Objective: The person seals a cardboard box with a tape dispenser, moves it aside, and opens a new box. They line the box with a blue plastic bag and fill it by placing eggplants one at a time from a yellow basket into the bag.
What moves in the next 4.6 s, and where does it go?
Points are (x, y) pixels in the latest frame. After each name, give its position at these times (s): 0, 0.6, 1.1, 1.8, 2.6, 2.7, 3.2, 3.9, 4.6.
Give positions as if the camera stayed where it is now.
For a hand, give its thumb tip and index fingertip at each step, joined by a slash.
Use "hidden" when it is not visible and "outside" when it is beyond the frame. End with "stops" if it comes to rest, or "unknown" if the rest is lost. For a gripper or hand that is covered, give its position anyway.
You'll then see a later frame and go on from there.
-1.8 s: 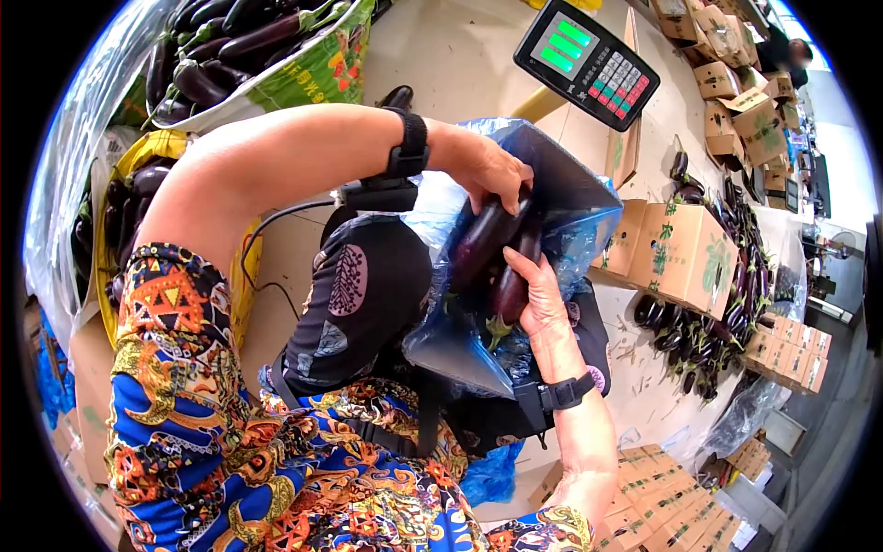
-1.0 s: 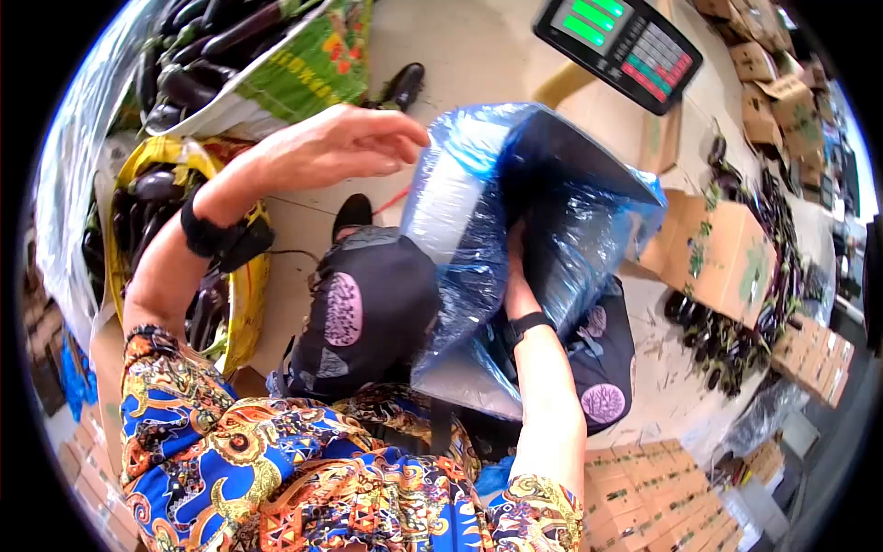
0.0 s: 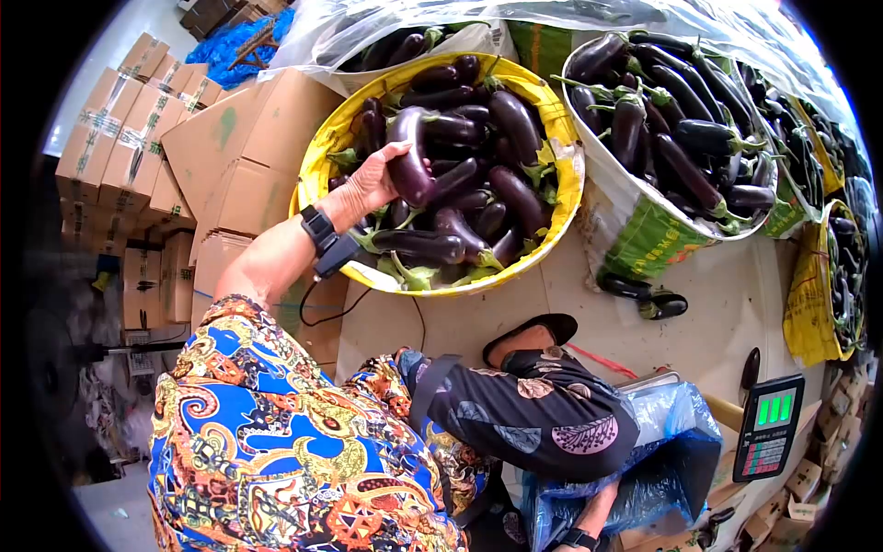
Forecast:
curved purple eggplant: (408, 156) (663, 328) (670, 495) (640, 507) (594, 490) hidden hidden hidden hidden
slender dark eggplant: (418, 246) (418, 246) (418, 246) (418, 246) (418, 246) (418, 246) (418, 246) (448, 230) (642, 512)
left hand: (409, 143)/(419, 150) (656, 252)/(652, 318) (693, 507)/(680, 497) (671, 411)/(669, 403) (624, 373)/(630, 366) (608, 362)/(614, 358) (565, 355)/(570, 352) (433, 247)/(441, 228) (632, 456)/(654, 459)
right hand: (603, 453)/(605, 450) (669, 524)/(681, 511) (655, 532)/(684, 483) (637, 506)/(638, 501) (603, 502)/(603, 475) (591, 481)/(595, 462) (598, 448)/(632, 443) (603, 450)/(617, 439) (644, 508)/(657, 483)

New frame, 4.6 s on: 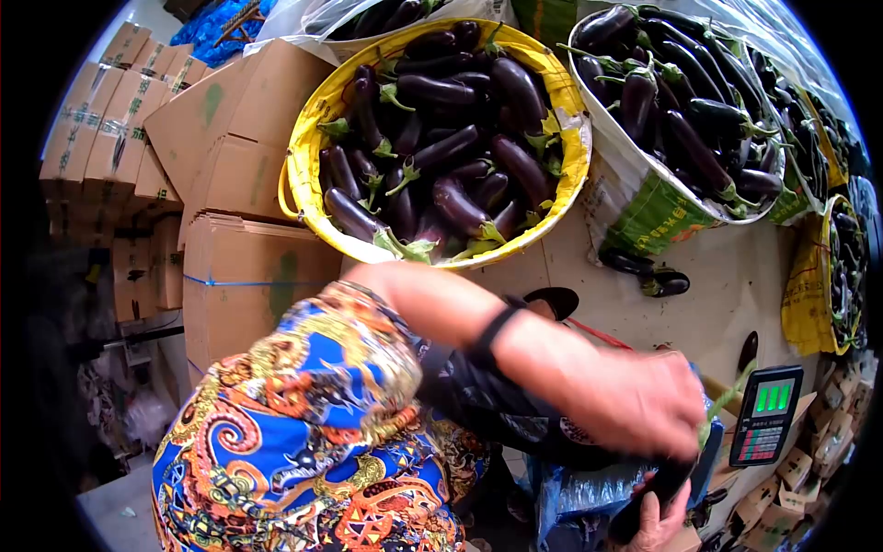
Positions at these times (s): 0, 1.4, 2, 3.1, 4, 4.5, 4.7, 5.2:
plump scarred purple eggplant: (461, 208) (502, 165) (503, 156) (503, 156) (503, 156) (503, 156) (503, 156) (512, 159)
large purple eggplant: hidden hidden (449, 190) (541, 276) (604, 469) hidden hidden hidden
left hand: (649, 438)/(670, 441) (470, 136)/(489, 130) (428, 157)/(455, 164) (546, 223)/(581, 247) (680, 427)/(680, 413) (484, 190)/(491, 192) (436, 151)/(438, 138) (488, 166)/(513, 133)
right hand: (656, 490)/(668, 464) (621, 434)/(627, 415) (624, 431)/(624, 416) (507, 347)/(536, 316) (603, 465)/(632, 461) (588, 436)/(603, 432) (588, 440)/(596, 437) (589, 441)/(596, 446)

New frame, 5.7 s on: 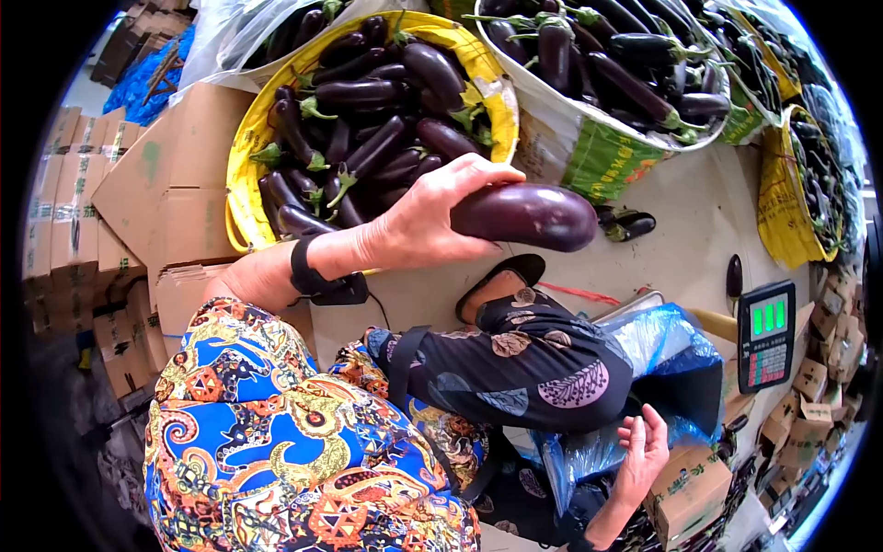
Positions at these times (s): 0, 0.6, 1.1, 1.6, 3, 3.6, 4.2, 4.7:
plump scarred purple eggplant: (521, 217) (694, 393) (683, 404) (723, 391) (608, 412) hidden hidden hidden
left hand: (491, 250)/(522, 177) (647, 398)/(715, 371) (647, 411)/(707, 394) (725, 406)/(727, 360) (610, 422)/(646, 385) (638, 405)/(629, 375) (638, 354)/(639, 343) (675, 383)/(690, 368)
right hand: (639, 420)/(645, 407) (671, 425)/(698, 380) (719, 454)/(709, 395) (721, 466)/(719, 418) (692, 465)/(693, 449) (691, 463)/(693, 447) (694, 469)/(694, 455) (680, 452)/(682, 439)

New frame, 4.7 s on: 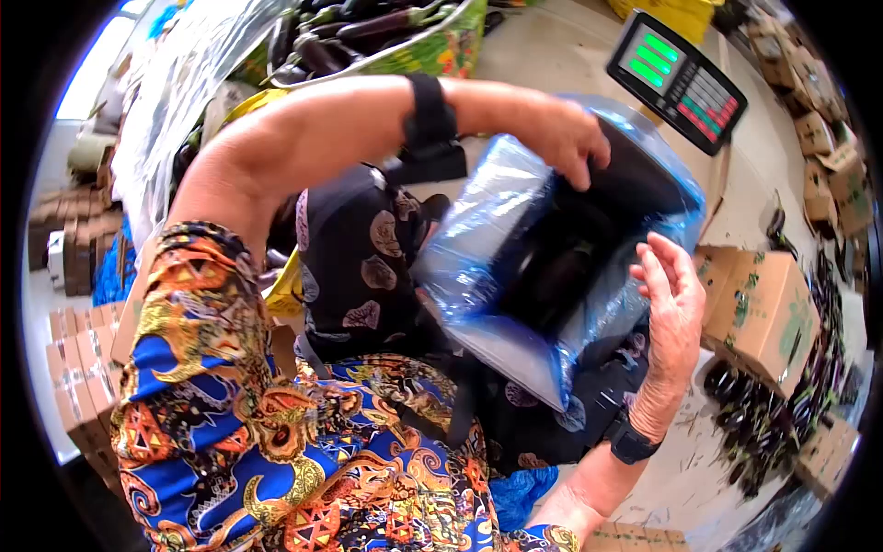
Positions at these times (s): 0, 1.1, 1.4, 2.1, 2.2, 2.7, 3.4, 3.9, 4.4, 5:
glossy long-stemmed eggplant: hidden hidden hidden (240, 228) (228, 165) (557, 283) (586, 309) (573, 303) (567, 307) (567, 307)
thick eggplant with long green stem: (301, 168) (301, 168) (301, 168) (301, 168) (301, 168) (301, 168) (301, 168) (294, 168) (233, 156) (378, 107)
left hand: (579, 188)/(599, 168) (402, 205)/(416, 210) (276, 213)/(283, 206) (226, 249)/(222, 220) (231, 207)/(227, 172) (514, 330)/(536, 270) (258, 175)/(262, 169) (319, 176)/(328, 156) (210, 157)/(222, 130) (372, 47)/(404, 32)
right hand: (648, 252)/(649, 239) (597, 262)/(599, 253) (568, 272)/(570, 263) (556, 281)/(558, 269) (568, 258)/(569, 243) (648, 221)/(648, 194) (599, 283)/(611, 268) (588, 282)/(602, 256) (578, 294)/(586, 265) (568, 258)/(575, 227)

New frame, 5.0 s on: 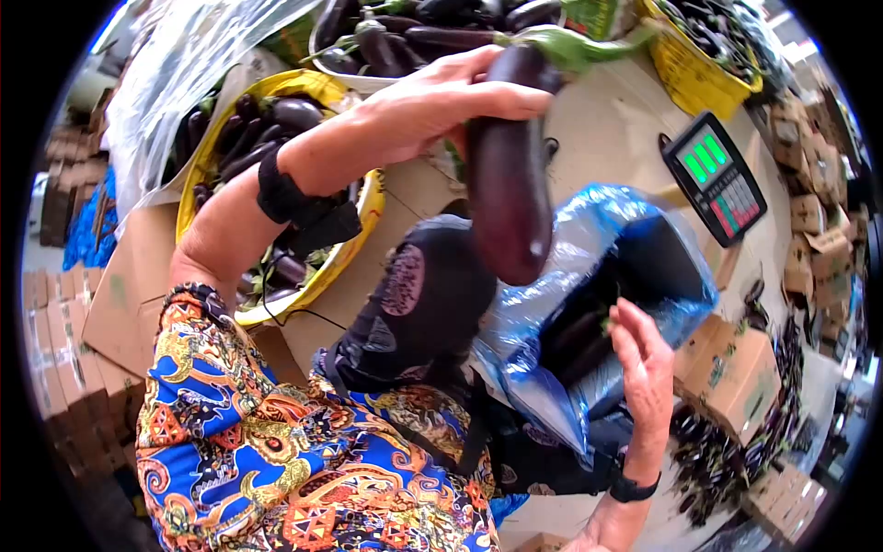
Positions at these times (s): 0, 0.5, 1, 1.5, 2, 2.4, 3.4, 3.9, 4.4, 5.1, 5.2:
thick eggplant with long green stem: (508, 166) (584, 345) (618, 290) (588, 316) (595, 325) (594, 309) (598, 294) stops
glossy dark eggplant: (245, 165) (245, 165) (245, 165) (245, 165) (245, 165) (245, 165) (294, 156) (637, 304) (617, 312) stops
left hand: (534, 105)/(535, 81) (608, 249)/(601, 241) (404, 174)/(411, 172) (408, 222)/(414, 215) (411, 251)/(421, 235) (346, 223)/(354, 211) (276, 189)/(290, 138) (618, 249)/(666, 252) (387, 187)/(403, 168) (284, 225)/(268, 195) (286, 223)/(274, 203)
right hand: (616, 333)/(621, 304) (585, 335)/(598, 310) (602, 296)/(639, 272) (594, 336)/(588, 313) (569, 324)/(592, 325) (592, 298)/(597, 298) (651, 269)/(651, 255) (609, 336)/(626, 320) (587, 314)/(610, 312) (599, 317)/(618, 314) (604, 324)/(622, 315)

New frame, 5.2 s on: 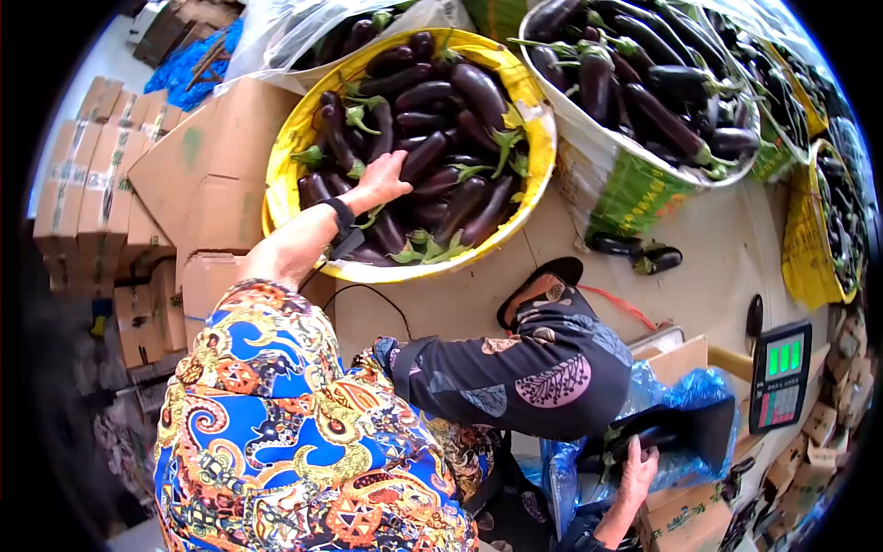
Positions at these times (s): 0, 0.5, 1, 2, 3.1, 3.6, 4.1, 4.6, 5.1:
long purple eggplant: (421, 157) (731, 398) (661, 499) (629, 510) (633, 497) (631, 493) (642, 467) (673, 499) (714, 485)
left hand: (410, 186)/(406, 158) (615, 293)/(638, 240) (605, 439)/(634, 431) (578, 459)/(590, 447) (612, 452)/(618, 447) (642, 479)/(646, 450) (656, 439)/(660, 419) (673, 457)/(674, 430) (673, 453)/(684, 434)
right hand: (634, 439)/(648, 437) (665, 473)/(677, 461) (531, 500)/(565, 477) (588, 509)/(609, 495) (582, 470)/(613, 449) (611, 471)/(632, 450) (590, 480)/(603, 464) (617, 496)/(639, 473) (642, 492)/(655, 476)

